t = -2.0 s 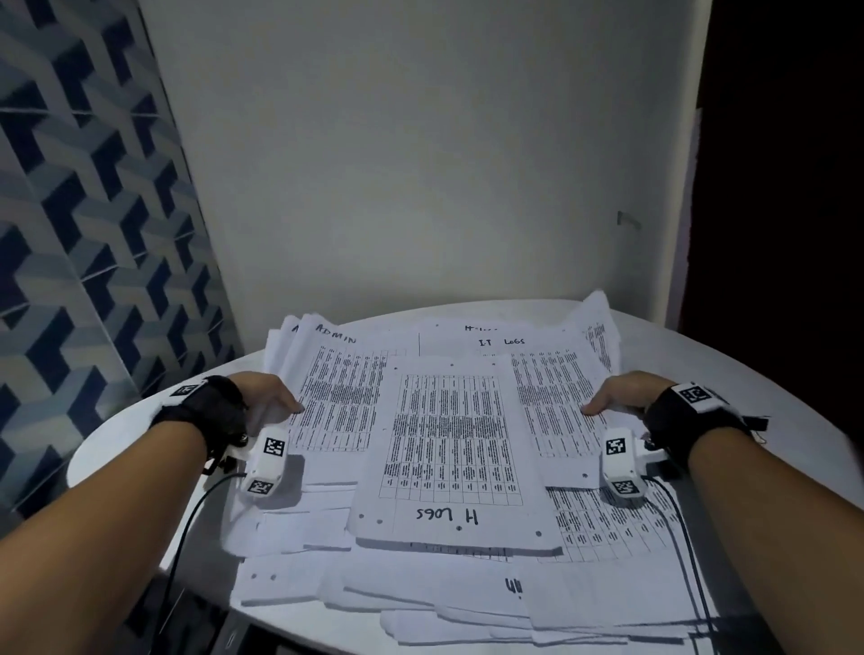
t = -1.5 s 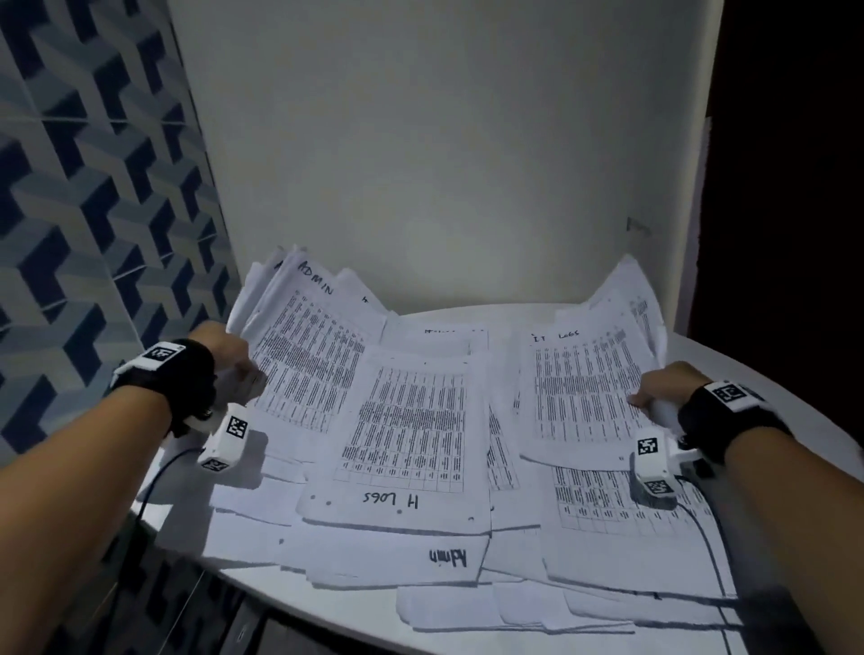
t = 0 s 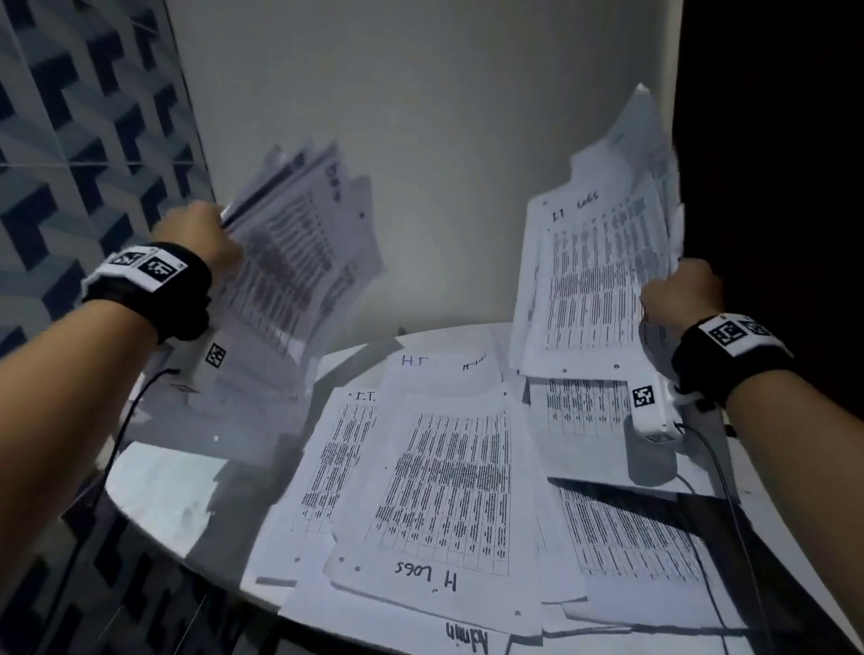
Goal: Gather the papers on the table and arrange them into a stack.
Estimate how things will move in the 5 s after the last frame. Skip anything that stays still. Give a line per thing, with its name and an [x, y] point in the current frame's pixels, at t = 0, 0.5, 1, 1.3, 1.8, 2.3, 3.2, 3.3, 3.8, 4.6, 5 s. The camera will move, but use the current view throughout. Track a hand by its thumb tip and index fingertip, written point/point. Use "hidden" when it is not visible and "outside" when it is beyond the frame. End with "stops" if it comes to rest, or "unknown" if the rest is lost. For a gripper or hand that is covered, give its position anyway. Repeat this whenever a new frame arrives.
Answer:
paper stack marked ADMIN: [277, 277] [267, 148] [259, 140] [381, 221] [489, 343] [479, 341] [492, 209] [492, 209] [476, 250] [499, 236] [527, 232]
paper bundle marked I.T Logs: [597, 284] [632, 180] [567, 393] [573, 388] hidden hidden hidden hidden hidden hidden hidden
left hand: [228, 247]/[224, 245] [201, 170]/[181, 149] [209, 159]/[186, 161] [323, 247]/[316, 248] [434, 341]/[423, 340] [433, 362]/[408, 365] [421, 224]/[406, 195] [410, 239]/[410, 196] [418, 312]/[417, 312] [429, 296]/[423, 281] [413, 357]/[416, 356]
right hand: [662, 286]/[662, 283] [644, 216]/[657, 219] [594, 366]/[591, 380] [566, 396]/[586, 395] [541, 346]/[535, 351] [563, 358]/[564, 361] [564, 237]/[574, 244] [563, 243]/[571, 254] [553, 272]/[562, 265] [553, 275]/[563, 276] [577, 271]/[589, 248]

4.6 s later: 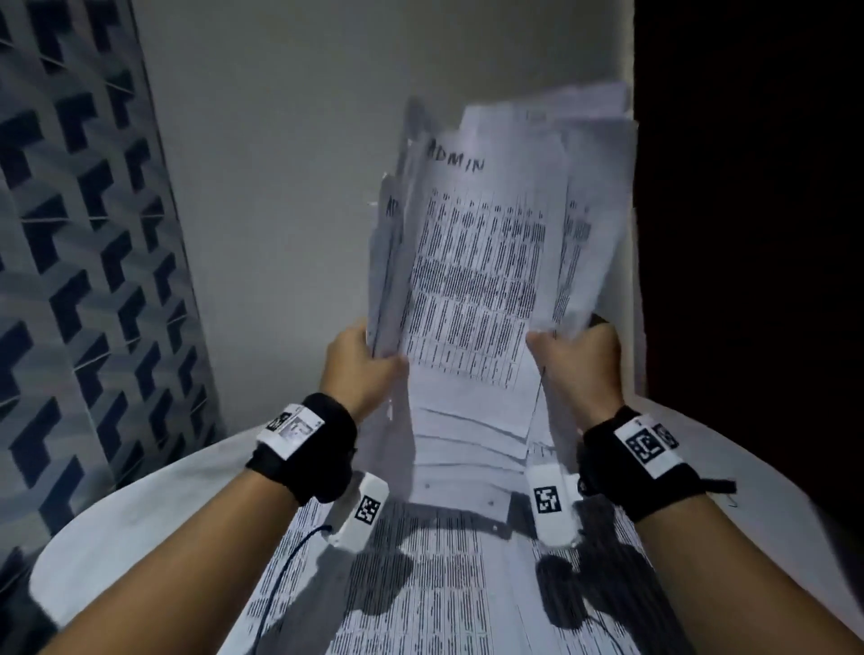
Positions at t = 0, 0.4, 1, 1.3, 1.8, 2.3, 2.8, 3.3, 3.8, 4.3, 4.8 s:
paper stack marked ADMIN: [475, 297] [503, 294] [476, 296] [446, 396] [448, 396] [452, 404] [457, 378] [456, 402] [446, 393] [455, 410] [452, 414]
left hand: [405, 358]/[398, 342] [388, 422]/[391, 421] [413, 371]/[405, 355] [411, 380]/[397, 354] [413, 367]/[385, 331] [406, 369]/[389, 334] [405, 313]/[392, 294] [409, 331]/[373, 293] [368, 337]/[361, 304] [381, 375]/[366, 358] [393, 386]/[383, 359]
right hand: [530, 336]/[539, 338] [553, 332]/[564, 309] [547, 337]/[544, 334] [527, 356]/[526, 342] [551, 337]/[550, 328] [526, 359]/[523, 331] [506, 349]/[547, 293] [525, 357]/[524, 335] [514, 333]/[507, 328] [511, 369]/[507, 371] [511, 383]/[509, 370]

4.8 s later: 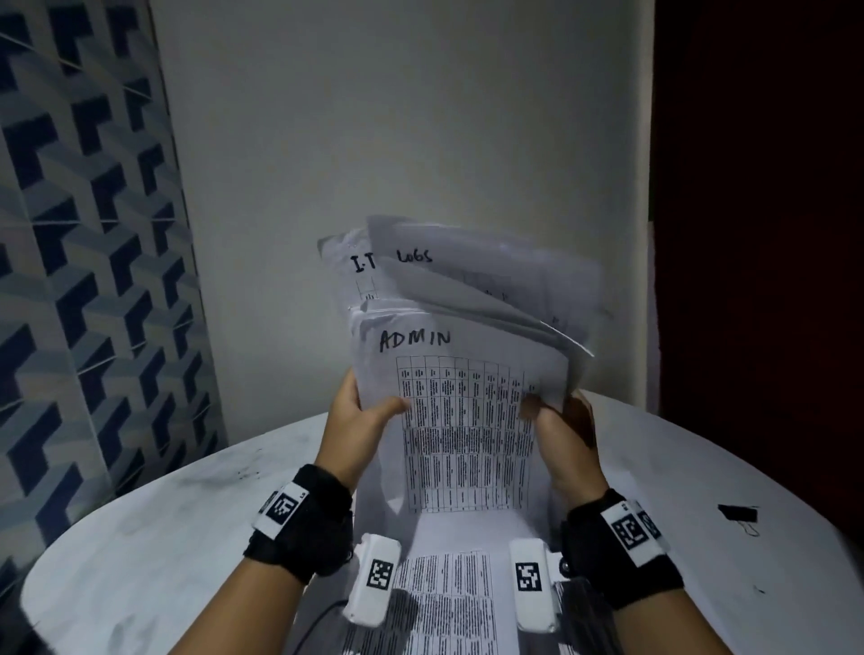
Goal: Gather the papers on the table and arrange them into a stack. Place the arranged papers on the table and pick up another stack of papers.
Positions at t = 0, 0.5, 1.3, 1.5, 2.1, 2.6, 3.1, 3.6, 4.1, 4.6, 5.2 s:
paper stack marked ADMIN: [463, 432] [466, 405] [468, 439] [472, 419] [408, 424] [453, 499] [447, 513] [445, 403] [450, 462] [445, 476] [440, 478]
left hand: [402, 401]/[393, 372] [416, 347]/[390, 317] [408, 400]/[354, 325] [400, 400]/[401, 372] [384, 340]/[383, 332] [443, 416]/[445, 407] [328, 497]/[295, 448] [344, 404]/[339, 394] [336, 457]/[328, 432] [336, 467]/[329, 440] [347, 495]/[344, 447]
right hand: [526, 401]/[524, 388] [530, 347]/[543, 326] [525, 392]/[527, 378] [531, 369]/[542, 359] [540, 406]/[541, 347] [560, 483]/[559, 449] [561, 487]/[560, 453] [562, 418]/[570, 407] [590, 487]/[587, 473] [578, 492]/[569, 467] [546, 477]/[554, 443]

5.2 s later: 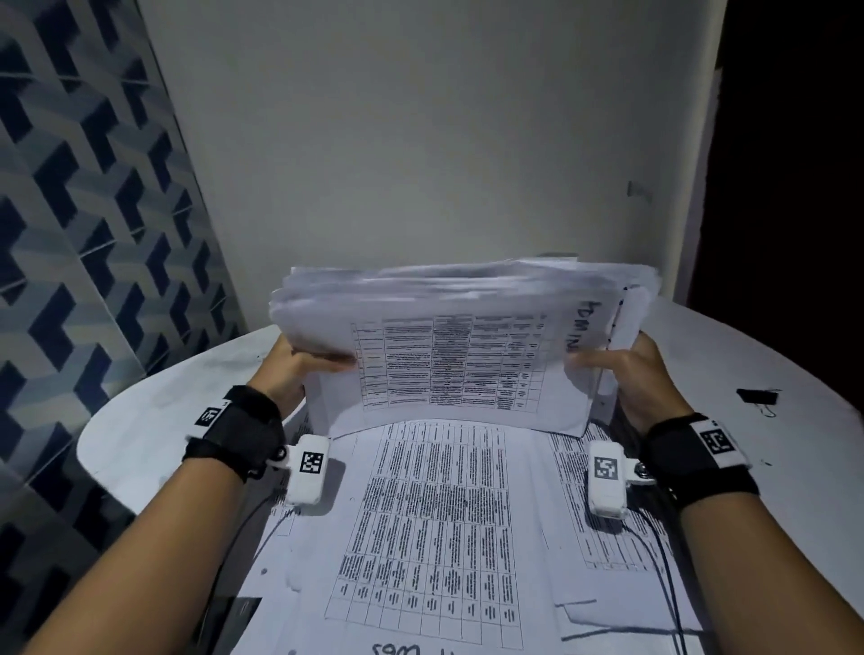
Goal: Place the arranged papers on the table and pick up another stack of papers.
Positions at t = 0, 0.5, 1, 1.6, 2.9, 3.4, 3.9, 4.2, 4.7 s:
paper stack marked ADMIN: [452, 358] [456, 337] [453, 341] [457, 345] [463, 341] [466, 345] [470, 309] [461, 328] [394, 339]
left hand: [358, 371]/[354, 328] [372, 337]/[365, 305] [362, 330]/[353, 304] [359, 334]/[350, 299] [391, 309]/[379, 247] [363, 336]/[357, 310] [365, 314]/[363, 285] [345, 223]/[294, 138] [350, 297]/[362, 251]
right hand: [562, 357]/[573, 325] [561, 323]/[564, 302] [573, 327]/[574, 295] [562, 338]/[563, 318] [568, 344]/[568, 316] [570, 346]/[568, 320] [573, 317]/[573, 295] [564, 255]/[559, 219] [485, 245]/[472, 211]

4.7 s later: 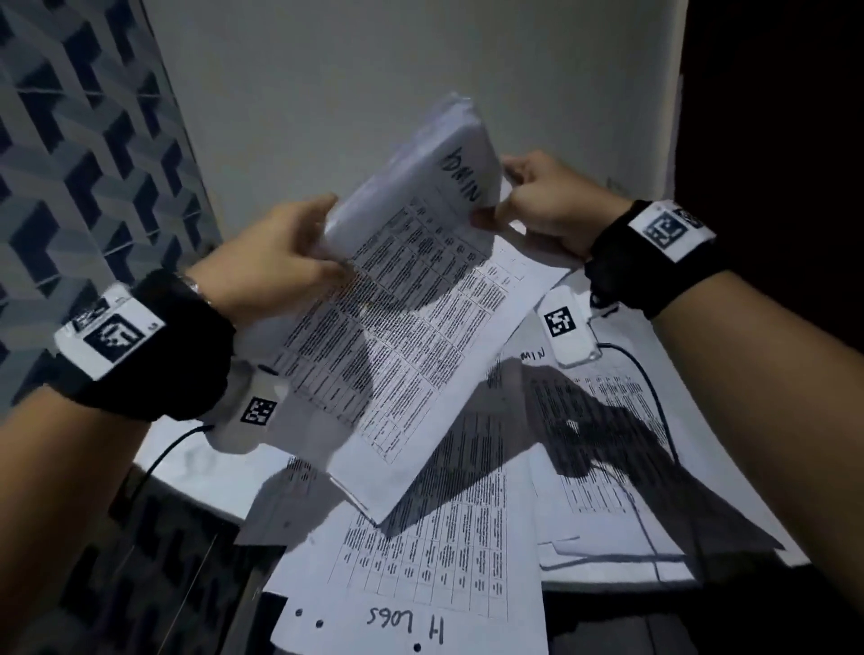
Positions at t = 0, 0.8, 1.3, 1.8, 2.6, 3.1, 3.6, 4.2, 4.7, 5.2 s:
paper stack marked ADMIN: [398, 311] [294, 307] [281, 298] [317, 232] [348, 140] hidden hidden hidden hidden hidden
paper bundle marked H Logs: [432, 527] [438, 489] [499, 385] [452, 306] [466, 249] [473, 229] [457, 261] [455, 266] [457, 249] [452, 264]
left hand: [361, 272]/[371, 232] [241, 282]/[235, 254] [220, 282]/[207, 252] [325, 310]/[335, 294] [400, 252]/[385, 225] [416, 234]/[402, 193] [423, 228]/[374, 183] [406, 241]/[387, 208] [400, 224]/[391, 187] [406, 206]/[323, 108]
right hand: [474, 228]/[462, 201] [487, 441]/[510, 427] [548, 346]/[544, 335] [502, 274]/[493, 279] [524, 218]/[524, 210] [533, 217]/[541, 206] [527, 261]/[534, 231] [523, 257]/[530, 227] [517, 232]/[520, 215] [510, 250]/[512, 226]

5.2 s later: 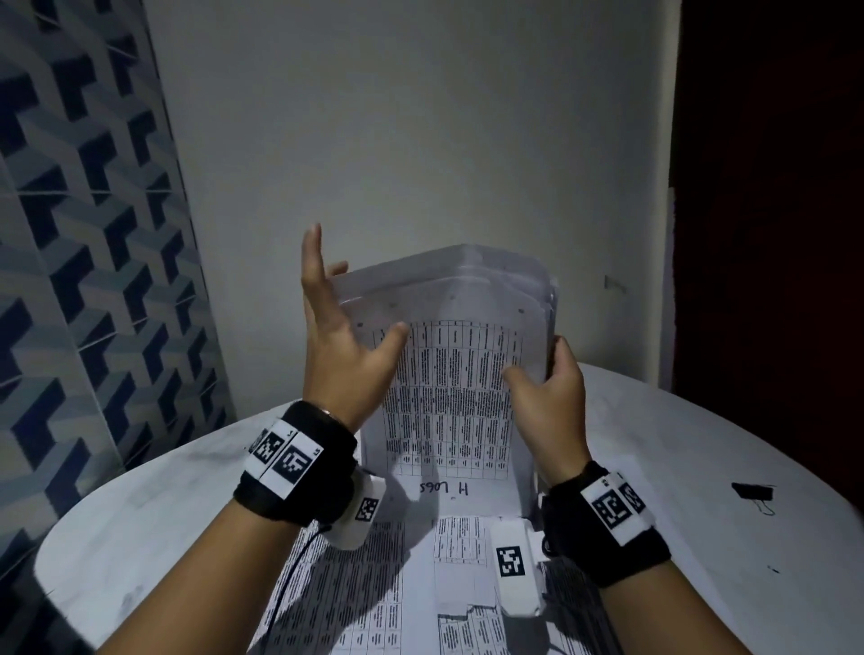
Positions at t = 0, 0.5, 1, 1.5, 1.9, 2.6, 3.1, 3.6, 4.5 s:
paper bundle marked H Logs: [450, 392] [450, 390] [490, 347] [432, 412] [449, 428] [451, 448] [449, 426] [450, 445] [450, 452]
left hand: [402, 325]/[319, 233] [392, 324]/[310, 233] [410, 436]/[413, 414] [324, 426]/[329, 402] [347, 437]/[352, 417] [328, 436]/[331, 411] [350, 414]/[346, 384] [371, 403]/[336, 322] [331, 423]/[325, 395]
right hand: [513, 368]/[515, 346] [516, 358]/[519, 341] [553, 367]/[571, 346] [568, 410]/[553, 386] [552, 436]/[556, 435] [567, 450]/[561, 418] [539, 422]/[543, 392] [541, 443]/[546, 414] [555, 453]/[549, 422]

